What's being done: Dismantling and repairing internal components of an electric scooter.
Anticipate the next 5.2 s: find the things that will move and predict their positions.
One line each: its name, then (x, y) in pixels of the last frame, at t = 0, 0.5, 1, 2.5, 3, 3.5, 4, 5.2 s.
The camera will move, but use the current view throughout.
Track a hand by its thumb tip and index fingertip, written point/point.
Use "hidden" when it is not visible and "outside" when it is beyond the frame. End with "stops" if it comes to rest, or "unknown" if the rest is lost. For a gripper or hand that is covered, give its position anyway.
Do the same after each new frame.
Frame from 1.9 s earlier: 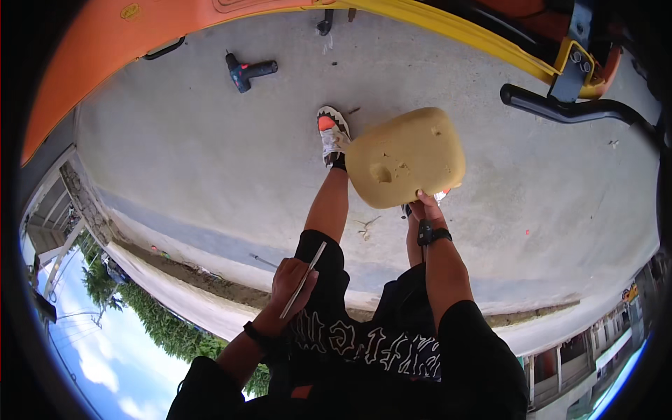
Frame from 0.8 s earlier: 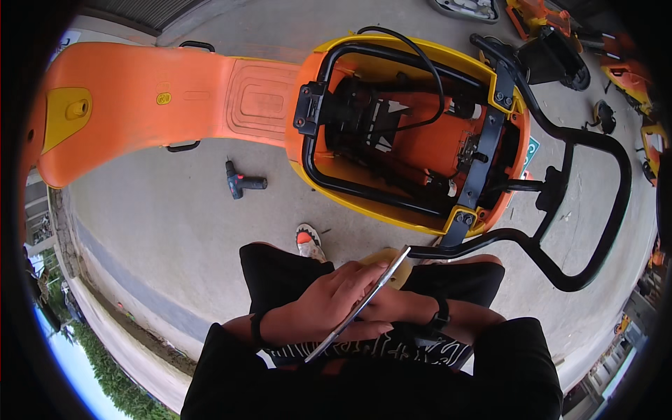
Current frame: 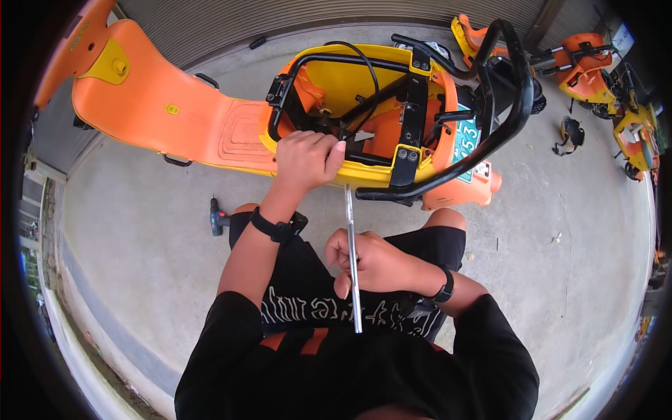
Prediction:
metal T-handle socket wrench: (352, 252) (477, 260) (480, 127) hidden (476, 82) (463, 78) (453, 72) (466, 55)
left hand: (343, 143)/(330, 149) (339, 133)/(330, 140) (349, 135)/(339, 145) (350, 145)/(342, 152) (350, 144)/(344, 155) (351, 144)/(343, 154) (349, 144)/(343, 144) (441, 125)/(436, 138)
right hand: (325, 284)/(336, 257) (527, 167)/(492, 62) unknown

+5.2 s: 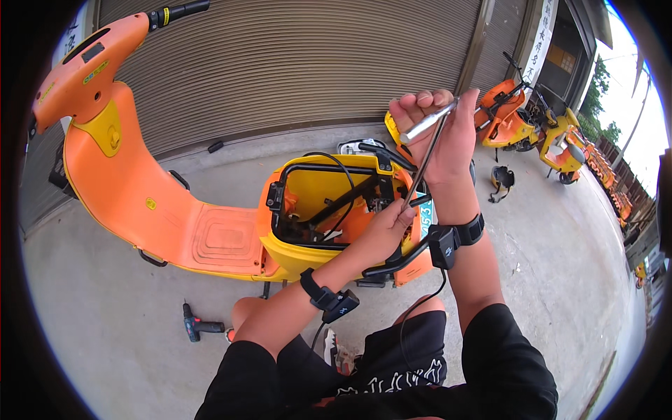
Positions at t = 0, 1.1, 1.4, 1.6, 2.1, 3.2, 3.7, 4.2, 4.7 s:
metal T-handle socket wrench: (428, 155) (419, 165) (423, 164) (418, 164) (423, 173) (425, 171) (426, 173) (429, 168) (433, 171)
left hand: (413, 207)/(408, 219) (391, 205)/(398, 212) (397, 224)/(400, 218) (397, 225)/(398, 217) (394, 234)/(401, 221) (391, 240)/(400, 220) (390, 240)/(400, 220) (391, 242)/(398, 221) (393, 241)/(395, 224)
right hand: (467, 93)/(445, 119) (437, 136)/(421, 132) (438, 132)/(420, 133) (430, 133)/(415, 131) (441, 135)/(427, 131) (441, 136)/(431, 135) (446, 139)/(430, 133) (441, 140)/(428, 126) (447, 139)/(442, 124)

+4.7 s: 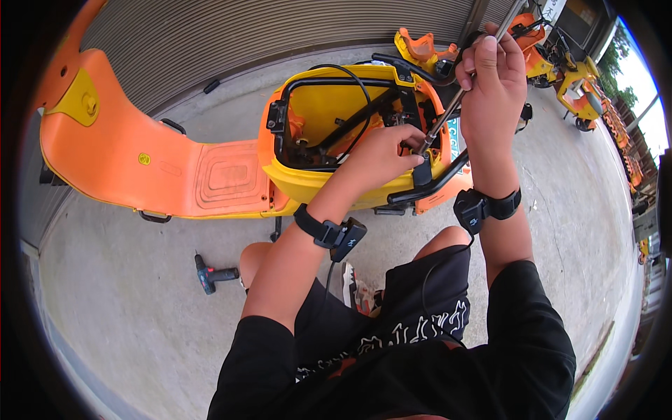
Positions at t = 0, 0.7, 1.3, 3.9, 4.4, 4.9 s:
small stool with tan foam seat: hidden hidden hidden (388, 320) (390, 335) hidden
metal T-handle socket wrench: (472, 78) (482, 95) (474, 77) hidden hidden hidden
left hand: (419, 162)/(421, 143) (421, 156)/(417, 148) (389, 123)/(393, 123) (384, 333)/(371, 338) (385, 352)/(376, 352) (375, 259)/(365, 268)
right hand: (489, 42)/(480, 27) (513, 54)/(502, 33) (492, 59)/(467, 39) unknown

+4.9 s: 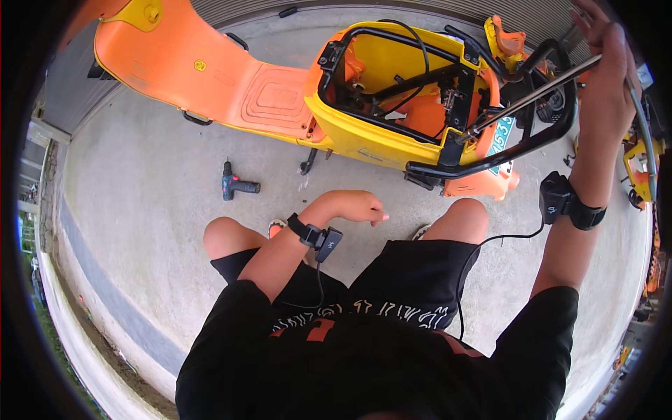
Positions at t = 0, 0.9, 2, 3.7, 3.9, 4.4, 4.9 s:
left hand: (383, 219)/(372, 224) (430, 99)/(413, 107) (489, 132)/(479, 124) (466, 134)/(466, 127) (470, 149)/(471, 133) (464, 147)/(468, 132) (464, 148)/(467, 133)

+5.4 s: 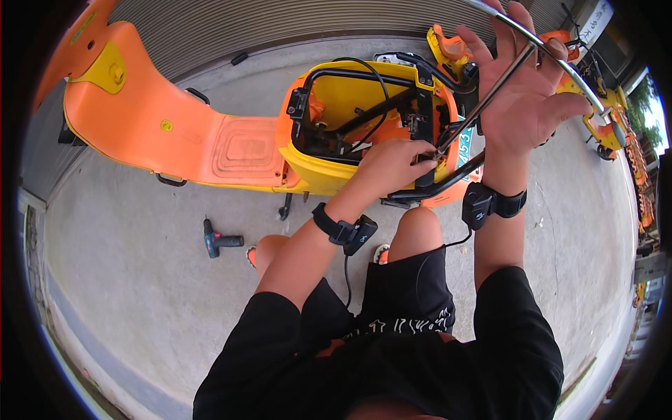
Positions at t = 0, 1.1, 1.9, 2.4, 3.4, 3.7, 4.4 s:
right hand: (566, 27)/(538, 17) (530, 48)/(511, 32) (516, 71)/(517, 58) (523, 78)/(513, 70) (497, 75)/(495, 66) (489, 69)/(492, 61) (489, 74)/(482, 65)

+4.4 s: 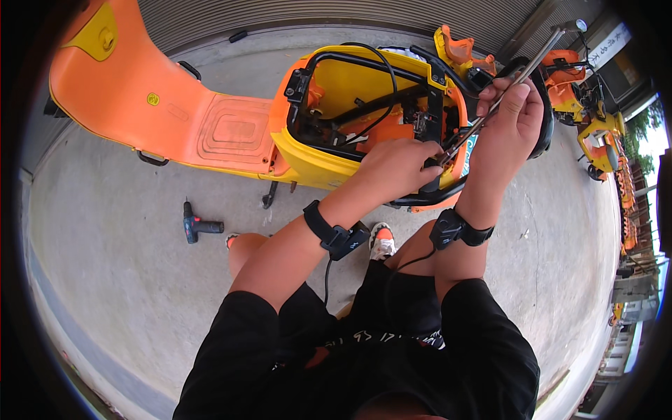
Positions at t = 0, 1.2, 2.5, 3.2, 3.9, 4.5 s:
metal T-handle socket wrench: (502, 100) (529, 136) (530, 135) (532, 131) stops
right hand: (516, 84)/(508, 73) (562, 128)/(555, 107) (557, 125)/(548, 101) (555, 124)/(547, 103) (554, 123)/(548, 100) (551, 120)/(543, 98)

